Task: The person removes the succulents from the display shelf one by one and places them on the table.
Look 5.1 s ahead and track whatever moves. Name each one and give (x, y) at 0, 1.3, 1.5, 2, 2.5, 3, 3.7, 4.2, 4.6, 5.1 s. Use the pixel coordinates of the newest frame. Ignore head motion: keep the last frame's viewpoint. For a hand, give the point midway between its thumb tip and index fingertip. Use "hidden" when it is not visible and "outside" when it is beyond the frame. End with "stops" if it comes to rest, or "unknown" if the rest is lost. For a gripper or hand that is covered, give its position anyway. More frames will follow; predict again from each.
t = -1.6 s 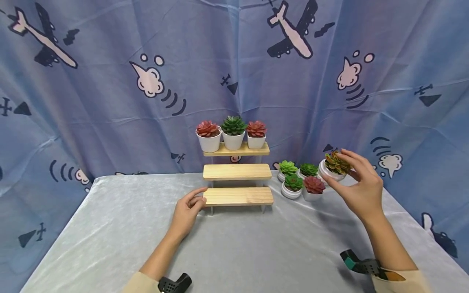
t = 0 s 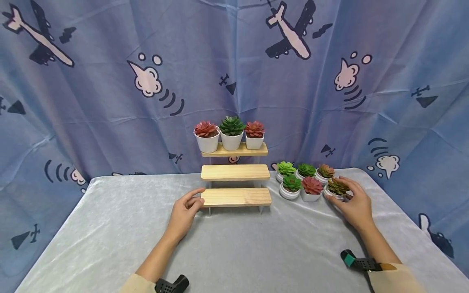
red succulent in angular white pot: (254, 135) (254, 135) (254, 135) (254, 135) (254, 134) (254, 134) (306, 143) (354, 177) (348, 185) (346, 199)
right hand: (338, 186) (324, 163) (306, 152) (269, 137) (256, 131) (255, 131) (309, 138) (355, 174) (350, 183) (346, 197)

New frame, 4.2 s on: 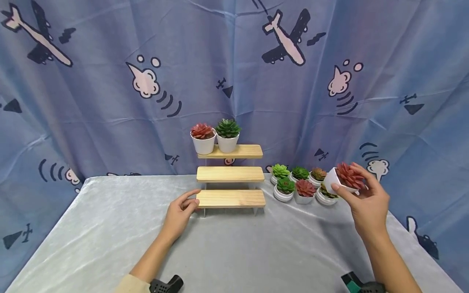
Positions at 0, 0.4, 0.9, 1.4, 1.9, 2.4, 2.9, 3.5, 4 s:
red succulent in angular white pot: (344, 179) (339, 187) (338, 201) stops
right hand: (346, 177) (341, 186) (337, 199) (336, 204) (333, 205) (344, 189) (318, 155) (257, 134) (234, 131)

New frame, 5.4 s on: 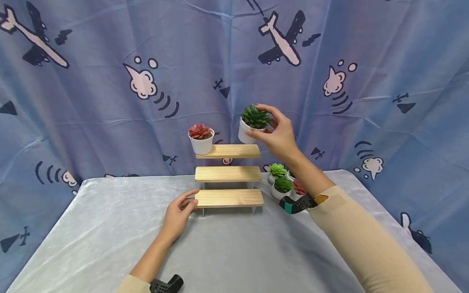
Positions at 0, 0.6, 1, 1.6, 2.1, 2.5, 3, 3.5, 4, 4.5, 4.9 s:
dark green succulent in tall white pot: (254, 124) (298, 146) (318, 172) (317, 196) (310, 202) (309, 205) (310, 205) stops
right hand: (260, 119) (306, 143) (326, 171) (323, 194) (312, 199) (311, 204) (310, 196) (285, 176) (241, 147) (208, 133) (199, 136)

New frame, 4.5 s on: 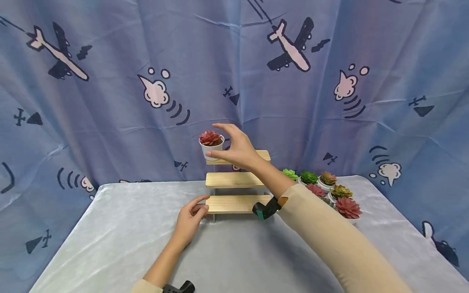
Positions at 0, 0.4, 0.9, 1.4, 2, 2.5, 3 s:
red succulent in round white pot: (212, 145) (209, 145) (219, 148) (254, 164) (296, 191) (291, 207) (291, 212)
right hand: (218, 139) (209, 143) (221, 145) (257, 162) (295, 192) (292, 206) (293, 209)

